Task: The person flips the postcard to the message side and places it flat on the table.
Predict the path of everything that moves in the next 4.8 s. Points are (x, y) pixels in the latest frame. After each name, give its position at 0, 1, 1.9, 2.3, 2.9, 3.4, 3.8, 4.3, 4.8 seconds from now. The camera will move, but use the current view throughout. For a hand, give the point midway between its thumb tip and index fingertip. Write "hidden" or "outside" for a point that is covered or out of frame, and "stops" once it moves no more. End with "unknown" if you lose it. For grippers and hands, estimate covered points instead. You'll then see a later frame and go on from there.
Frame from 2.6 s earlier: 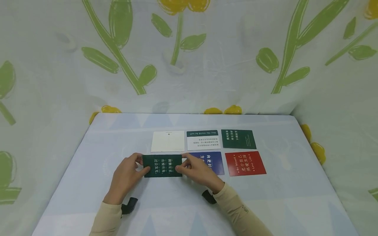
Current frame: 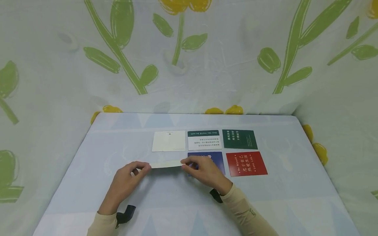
left hand: (148, 168) (148, 172) (150, 172) (150, 174) (150, 172) (154, 167) (162, 164) (177, 161) (188, 160)
right hand: (180, 167) (179, 172) (180, 172) (180, 175) (186, 168) (200, 161) (210, 161) (220, 160) (225, 160)

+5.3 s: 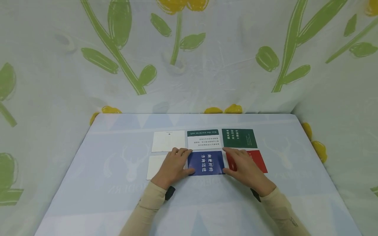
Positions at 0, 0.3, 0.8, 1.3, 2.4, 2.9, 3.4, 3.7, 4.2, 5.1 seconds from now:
blue postcard with white back: (206, 163) (206, 163) (206, 163) (206, 162) (208, 163) (208, 157) (208, 155) (209, 154) (207, 153) (207, 150)
left hand: (192, 161) (192, 161) (192, 161) (191, 157) (190, 157) (188, 156) (188, 155) (188, 155) (188, 156) (193, 157)

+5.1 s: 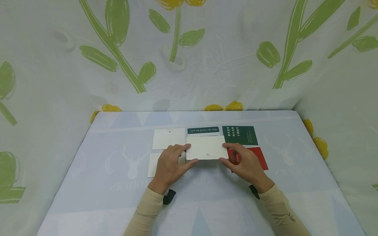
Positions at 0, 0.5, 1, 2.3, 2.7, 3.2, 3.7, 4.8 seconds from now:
blue postcard with white back: (207, 147) (207, 150) (207, 156) (208, 160) stops
left hand: (193, 155) (194, 155) (194, 160) (195, 166) (195, 167) (194, 167) (194, 166) (205, 155)
right hand: (222, 155) (222, 155) (221, 161) (220, 167) (220, 167) (220, 167) (219, 166) (253, 157)

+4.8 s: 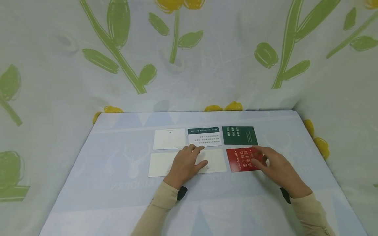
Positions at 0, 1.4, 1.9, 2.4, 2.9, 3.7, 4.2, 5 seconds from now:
left hand: (205, 155) (233, 156) stops
right hand: (252, 156) (261, 158) (259, 158) stops

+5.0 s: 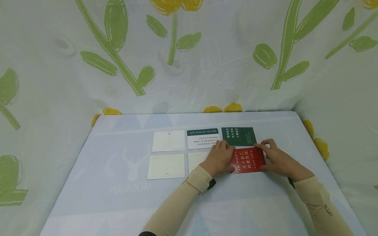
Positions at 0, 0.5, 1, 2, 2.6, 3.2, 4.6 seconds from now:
red postcard with white back: (247, 160) (248, 160) (249, 158) (251, 155) (252, 154) (252, 153) (249, 153)
left hand: (234, 159) (232, 153) (231, 152) (232, 153) stops
right hand: (256, 158) (259, 159) (266, 152) (269, 155) (268, 157) (268, 153) (265, 158)

